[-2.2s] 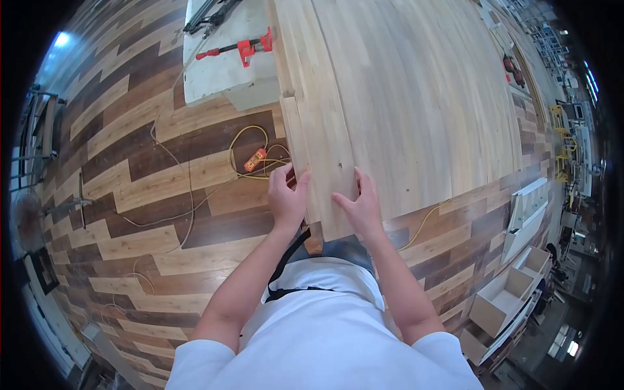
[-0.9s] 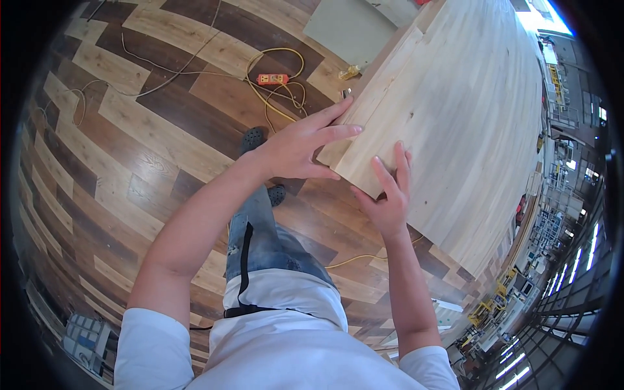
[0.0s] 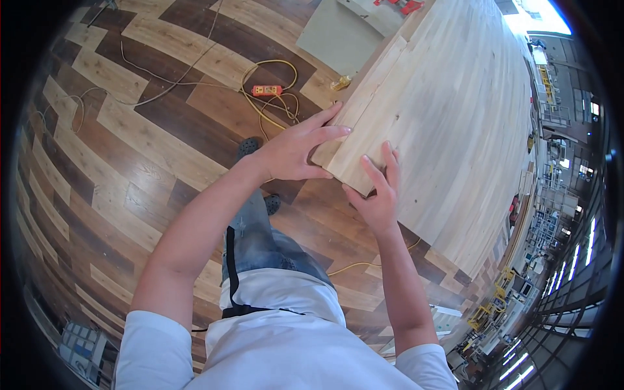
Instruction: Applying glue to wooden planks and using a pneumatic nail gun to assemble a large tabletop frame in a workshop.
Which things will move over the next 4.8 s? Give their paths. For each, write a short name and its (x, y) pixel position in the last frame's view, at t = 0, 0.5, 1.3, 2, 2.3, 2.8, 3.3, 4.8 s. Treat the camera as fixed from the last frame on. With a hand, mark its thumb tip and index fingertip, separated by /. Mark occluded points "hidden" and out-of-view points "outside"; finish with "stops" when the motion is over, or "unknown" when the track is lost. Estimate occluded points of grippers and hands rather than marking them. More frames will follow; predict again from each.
long light wooden plank: (421, 44) (420, 41) (422, 39) (417, 38) (418, 39) (422, 38) (416, 40) (408, 51)
left hand: (329, 175)/(351, 131) (323, 174)/(352, 132) (326, 174)/(351, 130) (324, 173)/(353, 134) (324, 173)/(352, 134) (324, 173)/(353, 148) stops
right hand: (350, 188)/(362, 161) (347, 187)/(363, 159) (345, 185)/(363, 159) (346, 185)/(364, 159) (346, 184)/(364, 160) (346, 186)/(365, 161) (379, 156)/(389, 163) (351, 189)/(359, 177)

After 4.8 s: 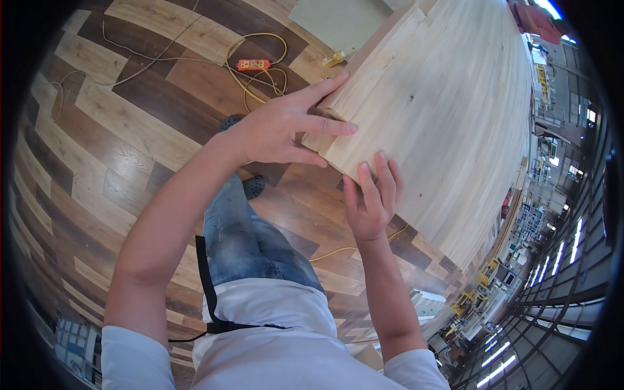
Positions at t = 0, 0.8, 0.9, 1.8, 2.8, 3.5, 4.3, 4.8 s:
short narrow wooden strip: (372, 60) (379, 57) (381, 55) (378, 55) (376, 58) (382, 48) (360, 74) (357, 59)
long light wooden plank: (434, 21) (466, 15) (470, 14) (459, 15) (439, 18) (468, 17) (454, 3) (454, 3)
left hand: (317, 159)/(356, 133) (314, 161)/(345, 134) (316, 161)/(347, 134) (314, 159)/(344, 134) (314, 158)/(354, 132) (360, 111)/(347, 53) (354, 140)/(347, 79) (370, 110)/(348, 67)
right hand: (349, 178)/(361, 166) (345, 178)/(356, 168) (345, 178)/(356, 168) (345, 175)/(355, 158) (347, 173)/(359, 155) (343, 165)/(354, 152) (440, 57)/(449, 73) (419, 66)/(421, 86)

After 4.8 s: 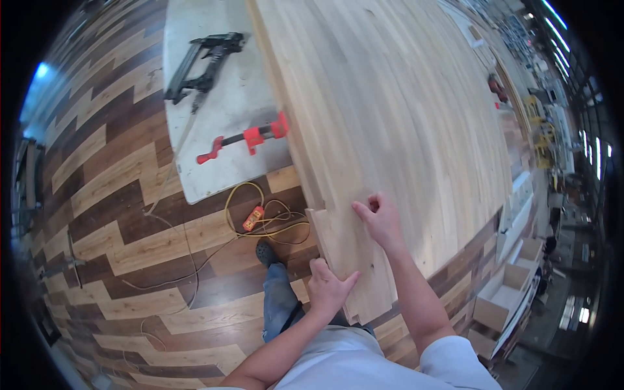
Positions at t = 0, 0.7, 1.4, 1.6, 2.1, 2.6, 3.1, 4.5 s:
black pneumatic nail gun: (205, 64) (214, 57) outside outside (436, 351) (398, 342) (395, 341) (401, 261)
short narrow wooden strip: (326, 249) (354, 242) (331, 240) (325, 239) (325, 241) (329, 248) (330, 248) (336, 254)
left hand: (360, 276)/(328, 265) (374, 273)/(348, 262) (363, 267)/(336, 250) (340, 256)/(314, 243) (344, 252)/(313, 238) (351, 259)/(318, 247) (353, 261)/(320, 249) (357, 266)/(325, 253)
right hand: (357, 206)/(370, 207) (226, 54)/(235, 57) outside/(262, 384) outside (424, 356)/(429, 344) (395, 350)/(394, 338) (394, 348)/(393, 339) (398, 258)/(393, 251)

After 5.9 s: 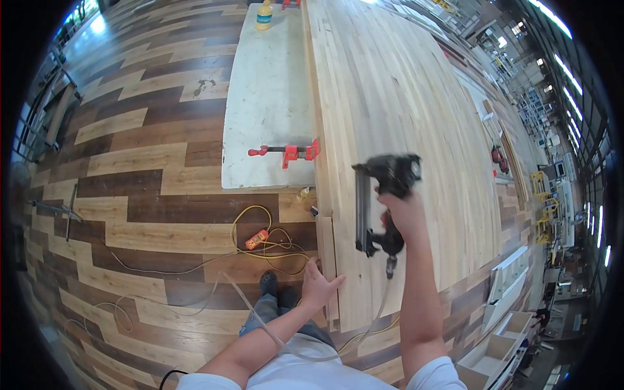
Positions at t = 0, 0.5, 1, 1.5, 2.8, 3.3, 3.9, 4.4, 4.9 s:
black pneumatic nail gun: (385, 197) (450, 321) (421, 352) (414, 356) (422, 336) (377, 134) (364, 120) (351, 89) (350, 62)
short narrow wooden strip: (328, 263) (265, 274) (264, 219) (280, 241) (327, 246) stops
left hand: (341, 277)/(316, 259) (265, 270)/(256, 266) (262, 210)/(242, 184) (281, 247)/(270, 213) (304, 265)/(304, 245) (191, 193)/(189, 193) (238, 104)/(228, 115) stops
right hand: (383, 199)/(380, 194) (453, 329)/(458, 313) (432, 363)/(436, 350) (427, 371)/(435, 356) (433, 353)/(444, 331) (375, 139)/(374, 139) (361, 118)/(365, 125) (349, 87)/(352, 92) (346, 59)/(351, 64)

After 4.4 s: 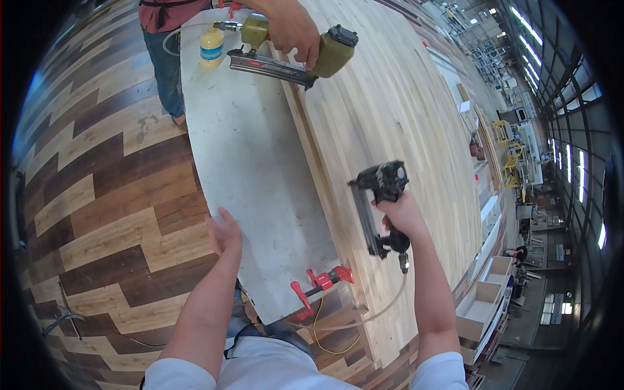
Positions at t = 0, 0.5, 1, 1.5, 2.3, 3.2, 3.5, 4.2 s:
black pneumatic nail gun: (380, 203) (372, 150) (406, 355) outside outside (442, 340) (387, 376) (218, 254)
left hand: (220, 207)/(210, 217) (221, 209)/(210, 219) (217, 201)/(209, 209) (254, 318)/(250, 319) (357, 326)/(345, 310) (425, 375)/(428, 377) (406, 386)/(402, 389) (248, 282)/(232, 273)
right hand: (379, 203)/(379, 204) (368, 148)/(371, 149) (398, 373)/(414, 354) outside outside (454, 350)/(449, 340) (405, 388)/(399, 383) (425, 342)/(427, 331)

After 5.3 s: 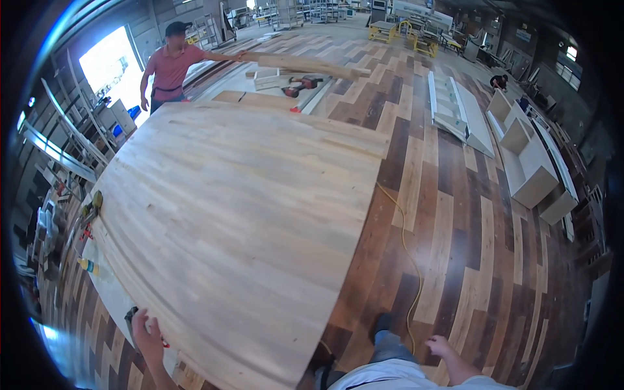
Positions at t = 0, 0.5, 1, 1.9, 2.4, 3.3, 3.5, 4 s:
longer stacked wooden planks: hidden (350, 62) (350, 62) (343, 56) (333, 44) (336, 41) (333, 41) (329, 33)
left hand: (154, 320)/(146, 310) (365, 254)/(352, 241) (395, 149)/(388, 143) (372, 101)/(365, 105) (334, 87)/(333, 97) (340, 78)/(340, 85) (334, 78)/(334, 85) (329, 83)/(329, 89)
right hand: (424, 342)/(426, 340) (450, 260)/(448, 260) (448, 196)/(447, 198) (371, 80)/(370, 87) (368, 69)/(367, 72) (367, 64)/(366, 68) (363, 61)/(362, 65) (362, 43)/(361, 44)

